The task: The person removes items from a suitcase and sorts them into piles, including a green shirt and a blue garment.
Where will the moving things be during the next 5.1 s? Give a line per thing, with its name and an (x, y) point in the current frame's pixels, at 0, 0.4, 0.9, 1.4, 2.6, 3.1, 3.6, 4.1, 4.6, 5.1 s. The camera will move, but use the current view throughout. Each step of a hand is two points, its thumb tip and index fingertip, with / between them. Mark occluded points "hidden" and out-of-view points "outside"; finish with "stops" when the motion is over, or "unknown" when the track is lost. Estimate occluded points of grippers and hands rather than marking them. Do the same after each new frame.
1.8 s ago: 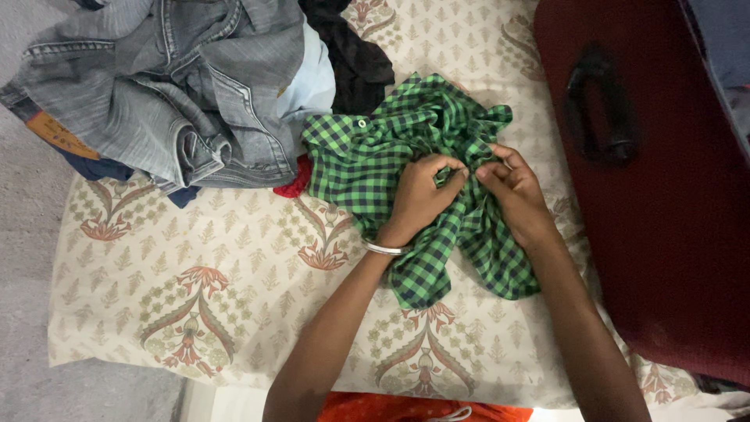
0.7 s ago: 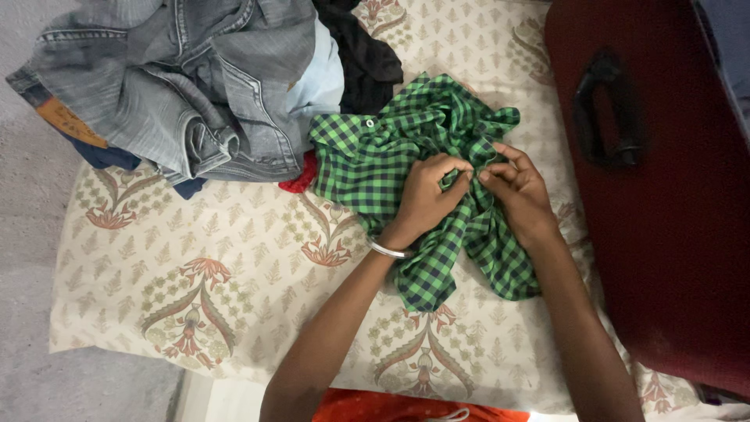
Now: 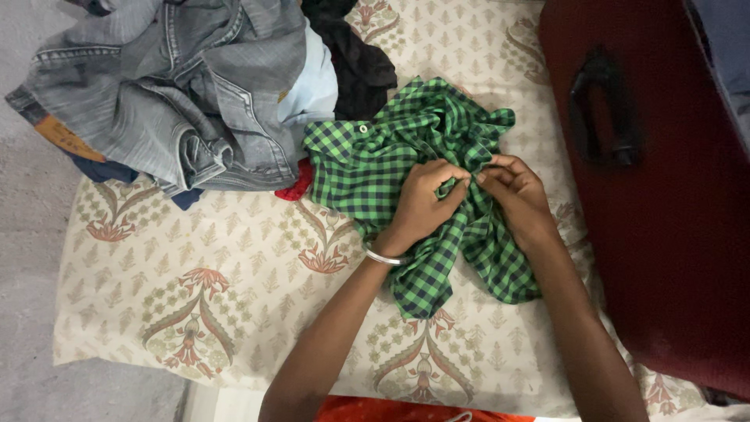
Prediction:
green checked shirt: (428, 162) (428, 161) (426, 161) (425, 159) (434, 172) (415, 176) (432, 218) (444, 227) (448, 239) (449, 230)
left hand: (465, 184)/(467, 178) (470, 185)/(468, 180) (470, 185)/(468, 179) (471, 180)/(469, 173) (398, 136)/(393, 133) (316, 121)/(342, 123) (424, 191)/(465, 218) (391, 152)/(357, 127) (406, 141)/(389, 139) (468, 108)/(488, 78)
right hand: (483, 178)/(486, 160) (490, 176)/(486, 157) (486, 179)/(487, 155) (488, 177)/(502, 151) (524, 176)/(546, 142) (423, 256)/(423, 253) (579, 178)/(509, 194) (439, 201)/(444, 189) (438, 238)/(444, 205) (464, 219)/(452, 180)

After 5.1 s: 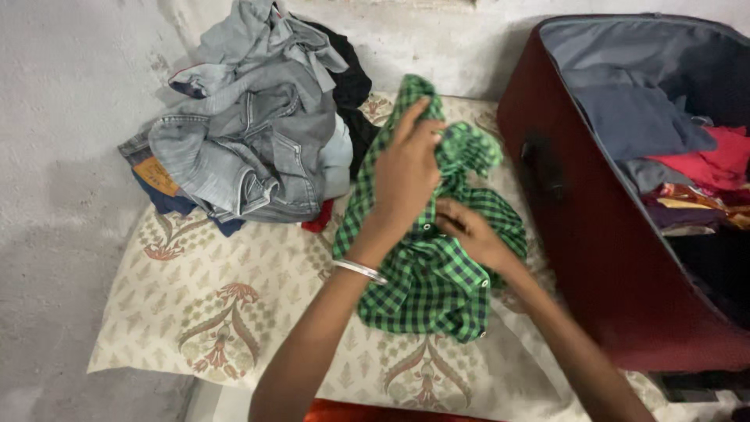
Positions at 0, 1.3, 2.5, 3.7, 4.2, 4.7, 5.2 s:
green checked shirt: (428, 229) (435, 157) (418, 172) (364, 141) (384, 160) (342, 154) (293, 164)
left hand: (432, 143)/(441, 128) (387, 114)/(380, 103) (398, 177)/(367, 146) (326, 129)/(309, 109) (341, 153)/(335, 139) (309, 178)/(303, 162) (248, 172)/(252, 151)
right hand: (440, 231)/(431, 205) (451, 139)/(442, 126) (421, 133)/(422, 136) (387, 206)/(394, 192) (387, 110)/(388, 118) (356, 131)/(349, 139) (313, 143)/(302, 155)

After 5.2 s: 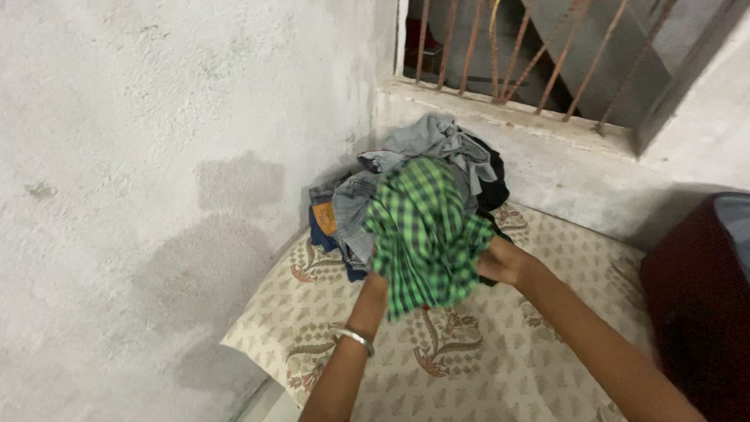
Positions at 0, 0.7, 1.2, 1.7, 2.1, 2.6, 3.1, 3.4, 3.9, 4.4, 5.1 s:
green checked shirt: (424, 234) (399, 144) (377, 171) (375, 171) (376, 173) (377, 179) (371, 185) stops
left hand: (402, 233)/(408, 217) (392, 167)/(359, 141) (378, 198)/(370, 162) (376, 198)/(366, 163) (378, 199)/(364, 171) (360, 192)/(346, 160) (442, 193)/(437, 171) (505, 215)/(496, 180) (554, 314)/(539, 281) (538, 323)/(540, 301) (540, 324)/(538, 302)
right hand: (463, 227)/(447, 232) (453, 126)/(457, 101) (390, 163)/(394, 155) (386, 169)/(388, 156) (385, 158)/(388, 149) (393, 163)/(403, 145) (443, 195)/(446, 158) (499, 221)/(501, 182) (549, 315)/(574, 290) (549, 322)/(562, 307) (546, 320)/(560, 306)

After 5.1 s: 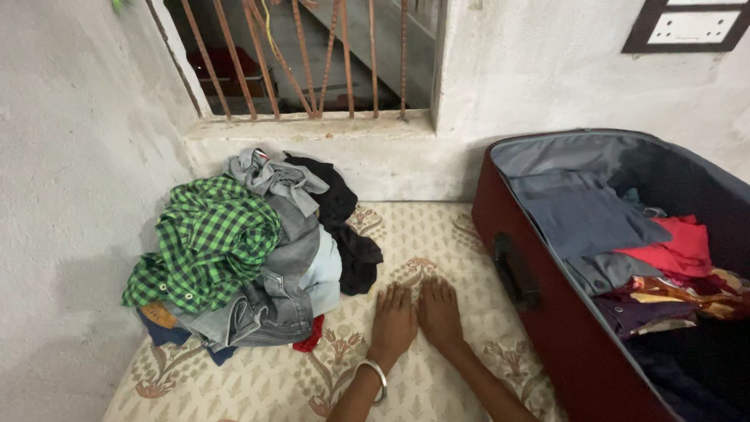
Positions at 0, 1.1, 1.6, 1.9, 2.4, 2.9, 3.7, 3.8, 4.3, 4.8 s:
navy blue garment: (680, 381) (680, 381) (680, 381) (680, 381) (680, 381) (680, 381) (689, 410) (689, 410) (682, 407) (697, 401)
left hand: (414, 308)/(407, 288) (577, 229)/(564, 168) (687, 317)/(703, 289) (697, 348)/(690, 323) (705, 350)/(723, 333) (694, 392)/(713, 386) (683, 402)/(713, 394) (680, 396)/(711, 392) (690, 393)/(712, 389) (686, 397)/(704, 391)
right hand: (420, 300)/(427, 282) (575, 205)/(574, 160) (705, 308)/(711, 310) (694, 331)/(689, 332) (713, 345)/(729, 360) (716, 331)/(723, 329) (714, 331)/(711, 329) (717, 333)/(709, 332) (712, 340)/(707, 344) (712, 335)/(721, 351)

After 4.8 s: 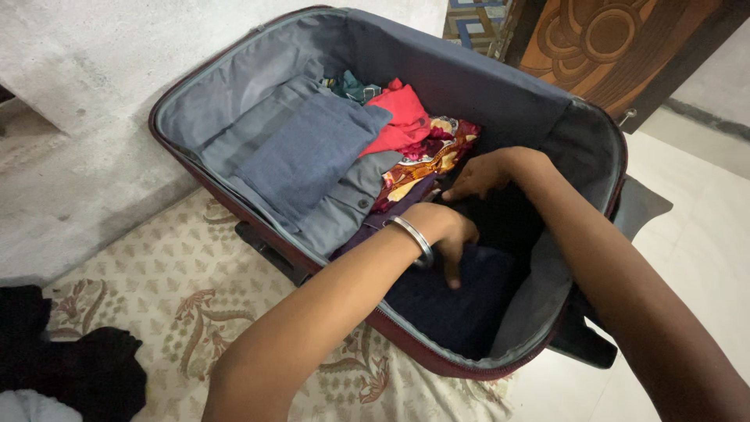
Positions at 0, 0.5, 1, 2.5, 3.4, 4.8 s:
navy blue garment: (451, 299) (453, 265) (451, 221) (443, 148) (436, 150) (217, 190)
left hand: (448, 287)/(460, 258) (453, 242)/(459, 216) (440, 140)/(430, 142) (464, 171)/(434, 101) (402, 163)/(399, 102) (170, 253)/(133, 219)
right hand: (444, 201)/(459, 202) (461, 195)/(449, 194) (452, 132)/(464, 164) (486, 68)/(477, 78) (459, 88)/(463, 95) (188, 186)/(211, 154)

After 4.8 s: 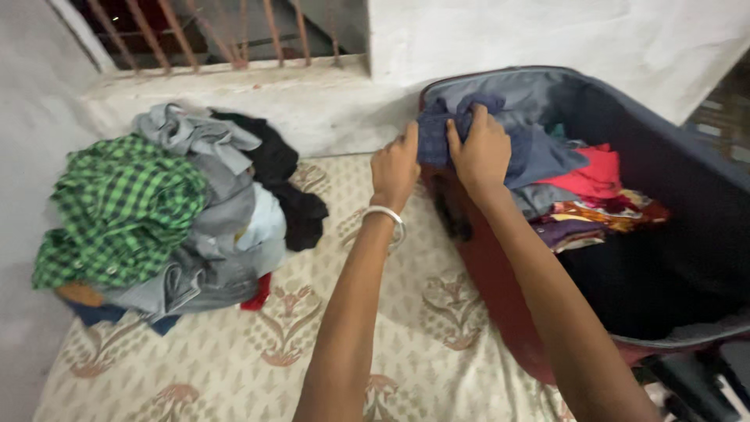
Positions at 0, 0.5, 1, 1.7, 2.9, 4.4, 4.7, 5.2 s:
navy blue garment: (469, 131) (413, 159) (362, 216) (370, 233) (369, 272) (372, 267) (360, 261) (349, 256)
left hand: (407, 158)/(409, 126) (367, 207)/(362, 175) (319, 263)/(306, 231) (332, 263)/(337, 256) (333, 248)/(321, 233) (303, 230)/(314, 233) (301, 236)/(315, 238) (293, 221)/(282, 212)
right hand: (450, 123)/(473, 112) (391, 175)/(406, 150) (361, 236)/(382, 224) (382, 255)/(384, 242) (371, 246)/(394, 224) (411, 232)/(398, 229) (409, 230)/(398, 228) (373, 242)/(365, 243)

